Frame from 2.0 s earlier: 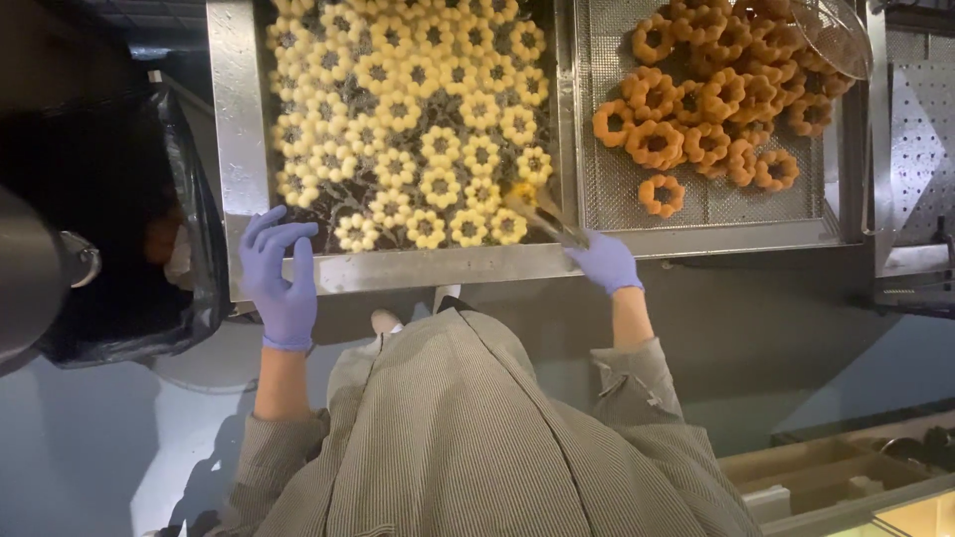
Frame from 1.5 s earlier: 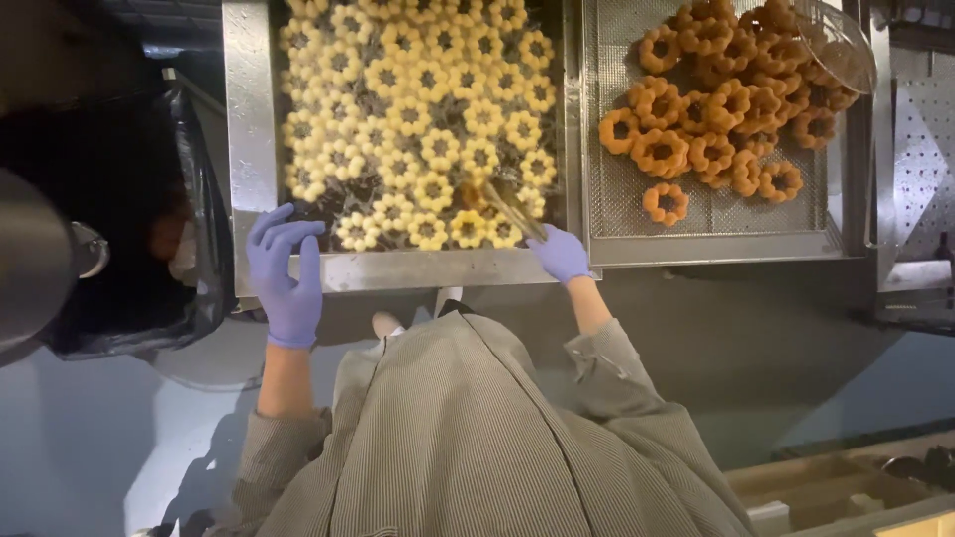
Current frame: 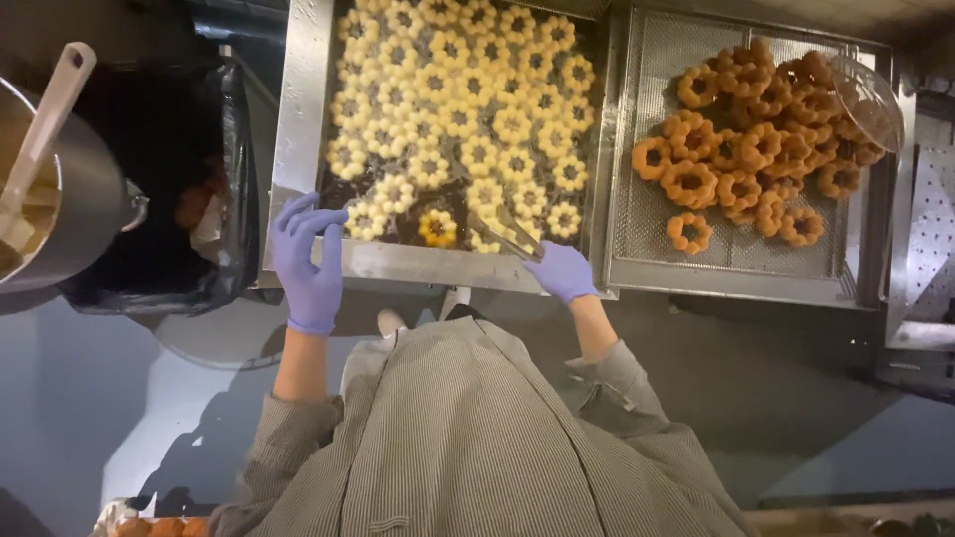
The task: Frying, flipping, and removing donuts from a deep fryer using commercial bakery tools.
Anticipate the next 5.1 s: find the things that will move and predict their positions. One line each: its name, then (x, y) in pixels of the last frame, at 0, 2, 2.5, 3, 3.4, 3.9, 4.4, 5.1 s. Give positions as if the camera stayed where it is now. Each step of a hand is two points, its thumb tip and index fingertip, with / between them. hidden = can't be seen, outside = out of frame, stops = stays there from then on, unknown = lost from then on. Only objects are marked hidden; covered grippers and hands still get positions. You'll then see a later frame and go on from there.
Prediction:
metal tongs: (504, 234) (585, 174) (861, 172) (878, 237) (853, 227) (853, 227) (853, 227) hidden
perforated metal fryer lid: hidden hidden hidden outside (433, 15) (476, 98) stops
right hand: (521, 261)/(537, 250) (557, 228)/(572, 216) (699, 254)/(710, 257) (775, 275)/(792, 284) (759, 309)/(757, 325) (677, 355)/(686, 368) (641, 260)/(669, 254) (147, 39)/outside

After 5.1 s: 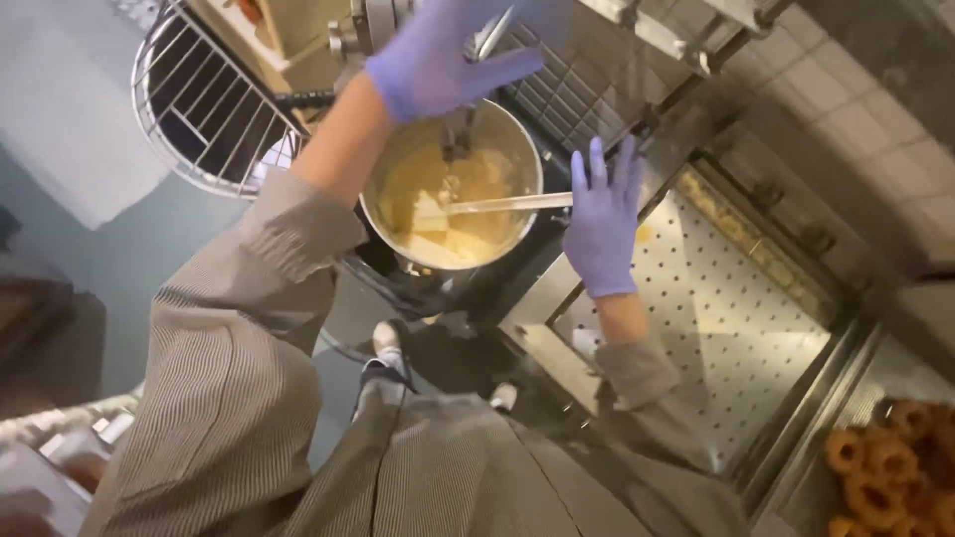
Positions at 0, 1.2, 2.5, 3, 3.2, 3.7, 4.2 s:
long white spatula: (500, 204) (572, 108) (623, 152) (623, 147) (594, 171) (617, 187) (642, 177)
steel batter hopper with crank: (451, 182) (431, 163) (498, 152) (508, 146) (506, 147) (515, 158) (512, 167)
left hand: (531, 66)/(543, 37) (466, 116)/(439, 101) (587, 83)/(563, 79) (599, 72)/(583, 71) (602, 65)/(575, 67) (623, 83)/(595, 86) (616, 101)/(592, 95)
right hand: (587, 200)/(593, 147) (554, 120)/(559, 117) (621, 158)/(620, 163) (627, 154)/(625, 169) (601, 169)/(603, 177) (626, 189)/(619, 188) (648, 186)/(641, 190)

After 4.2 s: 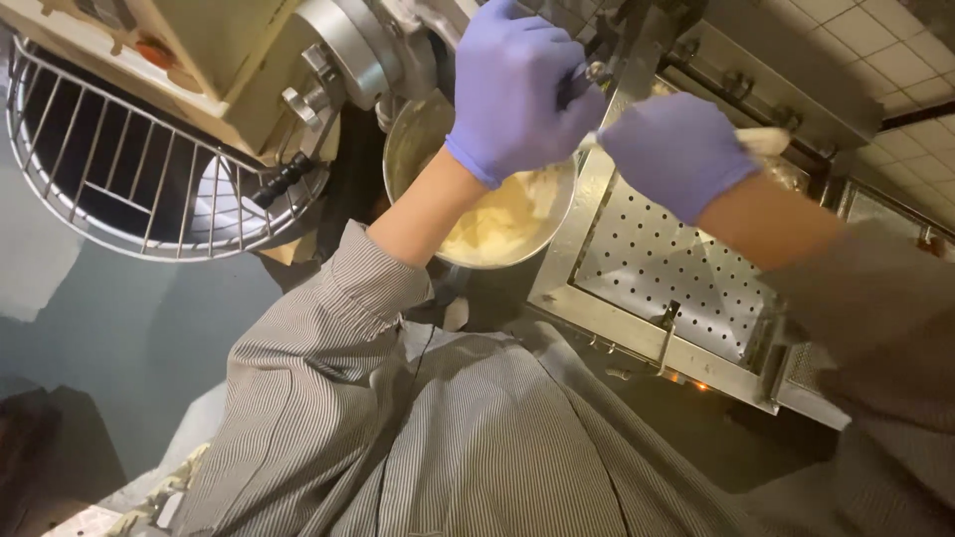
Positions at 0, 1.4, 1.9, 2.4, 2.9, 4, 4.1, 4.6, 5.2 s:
long white spatula: (619, 140) (585, 170) (522, 228) (530, 269) (536, 220) (564, 177) (577, 169) (520, 154) (537, 184)
steel batter hopper with crank: (480, 176) (444, 186) (404, 198) (404, 206) (405, 209) (376, 218) (378, 221) (385, 226) (387, 225)
left hand: (581, 88)/(552, 90) (563, 117)/(522, 119) (505, 188)/(467, 167) (492, 191)/(462, 169) (463, 181)/(446, 158) (425, 178)/(432, 168) stops
right hand: (627, 146)/(620, 150) (611, 172)/(614, 165) (508, 220)/(501, 205) (518, 270)/(515, 262) (524, 223)/(516, 223) (542, 185)/(563, 191) (548, 192)/(553, 190) (502, 158)/(547, 160) (520, 193)/(555, 193)

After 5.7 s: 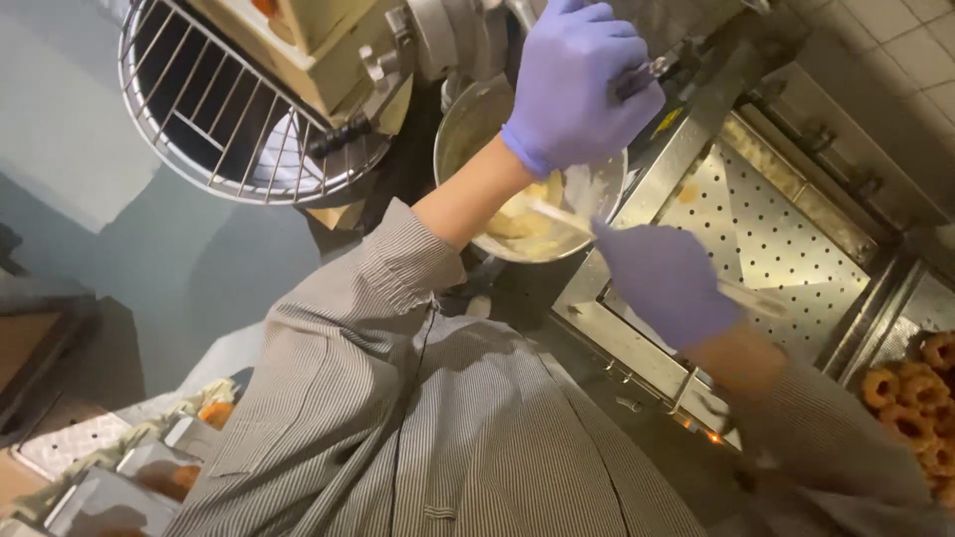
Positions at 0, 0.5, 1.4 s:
long white spatula: (627, 243) (636, 203) (503, 183)
steel batter hopper with crank: (530, 169) (504, 188) (422, 168)
left hand: (643, 93)/(620, 86) (595, 118)/(573, 109) (457, 103)/(462, 110)
right hand: (605, 247)/(603, 233) (621, 203)/(626, 205) (488, 186)/(487, 181)

